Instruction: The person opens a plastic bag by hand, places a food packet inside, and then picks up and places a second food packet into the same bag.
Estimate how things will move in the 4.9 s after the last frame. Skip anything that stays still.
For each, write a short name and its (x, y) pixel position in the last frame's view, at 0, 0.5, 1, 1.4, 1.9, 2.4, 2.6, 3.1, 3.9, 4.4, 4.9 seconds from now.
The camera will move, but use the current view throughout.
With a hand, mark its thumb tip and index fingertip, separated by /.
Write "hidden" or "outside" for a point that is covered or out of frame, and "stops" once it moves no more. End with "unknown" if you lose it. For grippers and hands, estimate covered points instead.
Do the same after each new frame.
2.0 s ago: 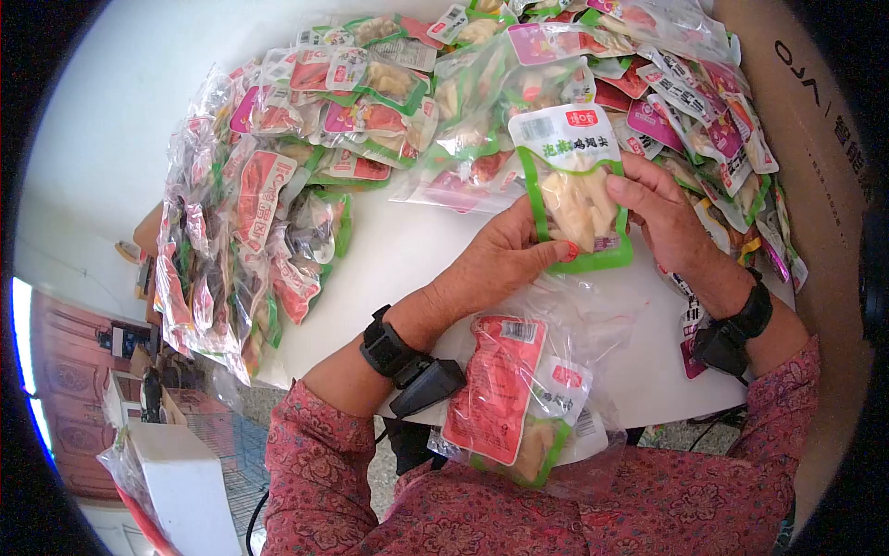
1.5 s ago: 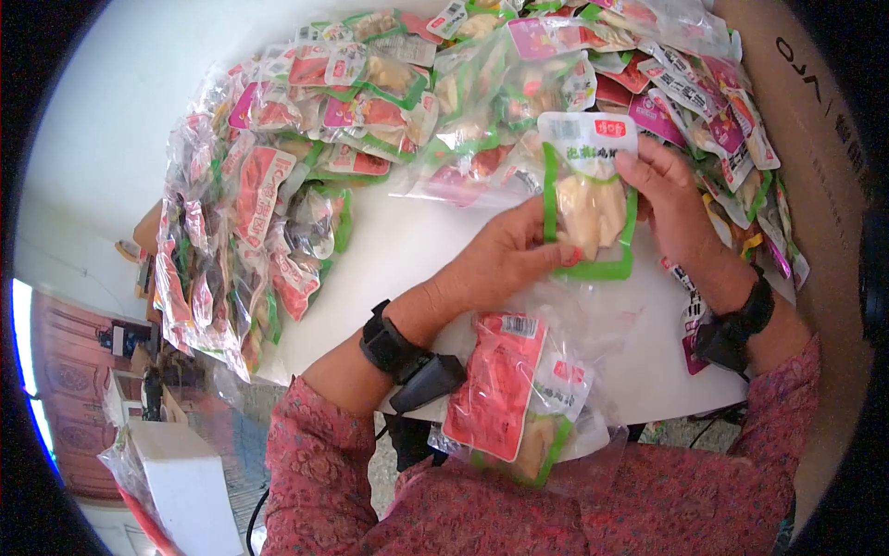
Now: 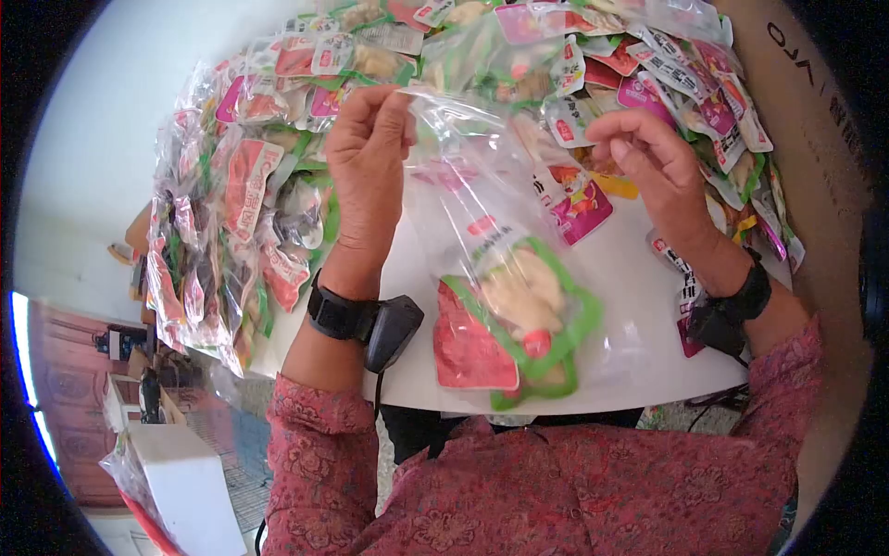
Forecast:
green-edged chicken wing tip packet: (521, 289) (519, 281) (539, 290) (537, 291) (536, 297) (549, 344) stops
magenta and white food packet: (567, 188) (561, 189) (564, 196) (600, 181) (610, 214) (577, 125) (554, 124) (574, 175) (550, 152) (542, 142) (562, 137)
clear zip bag with snacks: (514, 264) (528, 277) (541, 292) (533, 295) (532, 299) (541, 324) (537, 326) (541, 334) (542, 327) stops
left hand: (411, 99)/(418, 97) (478, 136)/(485, 136) (521, 172)/(528, 177) (505, 167)/(515, 188) (513, 174)/(522, 161) (523, 165)/(522, 144) (527, 171)/(525, 150) (558, 199)/(568, 199) (532, 180)/(542, 176) (526, 171)/(538, 180) (510, 157)/(532, 164)
right hand: (615, 148)/(597, 142) (578, 225)/(562, 149) (582, 212)/(557, 144) (636, 155)/(597, 104) (640, 174)/(583, 135) (629, 135)/(588, 114) (616, 137)/(573, 131) (604, 152)/(577, 151) (613, 153)/(596, 125) (603, 146)/(585, 140) (620, 126)/(595, 102)

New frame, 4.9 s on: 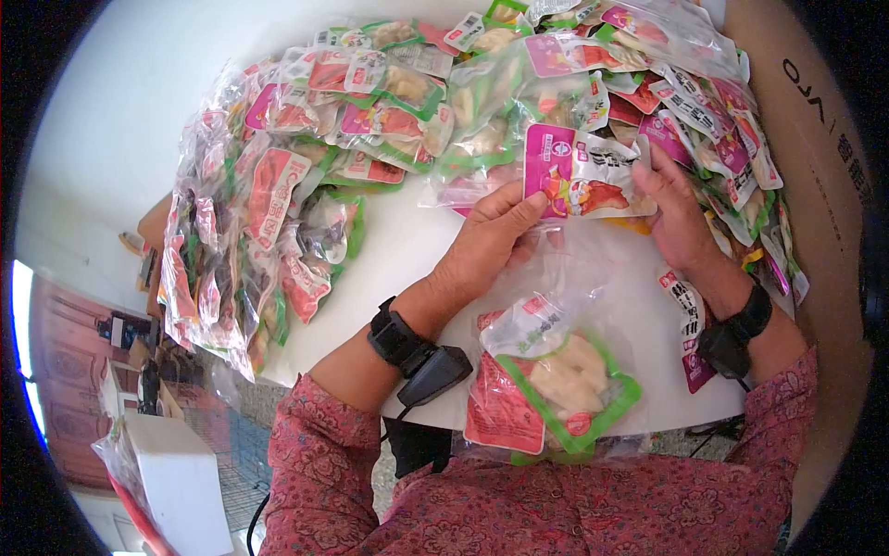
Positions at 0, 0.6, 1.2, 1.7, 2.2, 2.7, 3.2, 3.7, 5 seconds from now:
magenta and white food packet: (586, 174) (588, 179) (590, 181) (597, 188) (595, 189) (594, 190) (592, 192) stops
left hand: (537, 190)/(556, 198) (551, 205)/(565, 197) (552, 208)/(566, 210) (560, 218)/(574, 214) (563, 221)/(576, 219) (562, 221)/(576, 221) (564, 223)/(576, 223) (547, 221)/(561, 199) (544, 212)/(562, 205)
right hand: (641, 166)/(618, 139) (653, 154)/(625, 137) (655, 155)/(629, 142) (660, 157)/(633, 138) (652, 166)/(638, 142) (648, 164)/(625, 146) (646, 166)/(625, 148) (643, 169)/(626, 151) (641, 171)/(626, 153)

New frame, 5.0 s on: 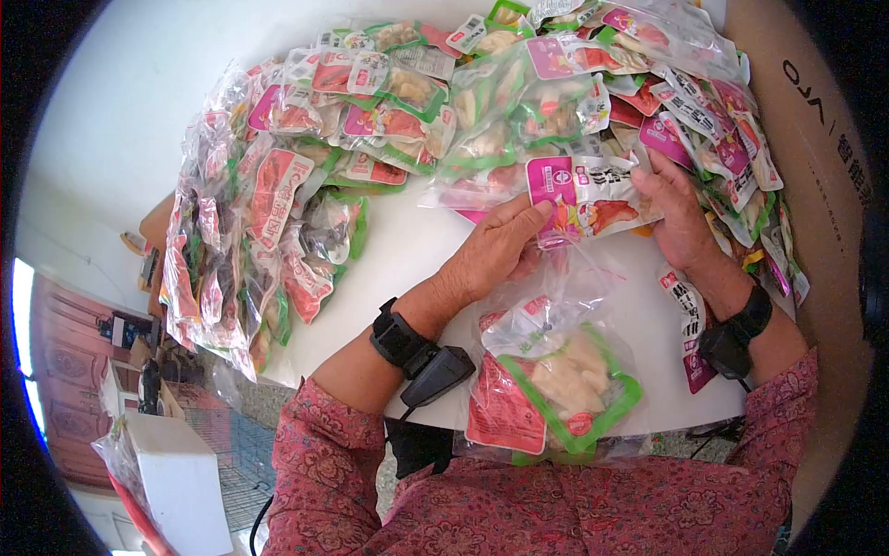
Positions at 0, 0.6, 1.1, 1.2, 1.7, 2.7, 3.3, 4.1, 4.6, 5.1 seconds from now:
left hand: (545, 213)/(563, 206) (545, 217)/(565, 202) (563, 232)/(575, 227) (566, 234)/(578, 229) (565, 236)/(578, 226) (559, 233)/(571, 215) (548, 217)/(568, 197) (543, 264)/(590, 225) (555, 233)/(565, 198) (526, 192)/(540, 187)
right hand: (642, 173)/(627, 155) (655, 158)/(634, 151) stops

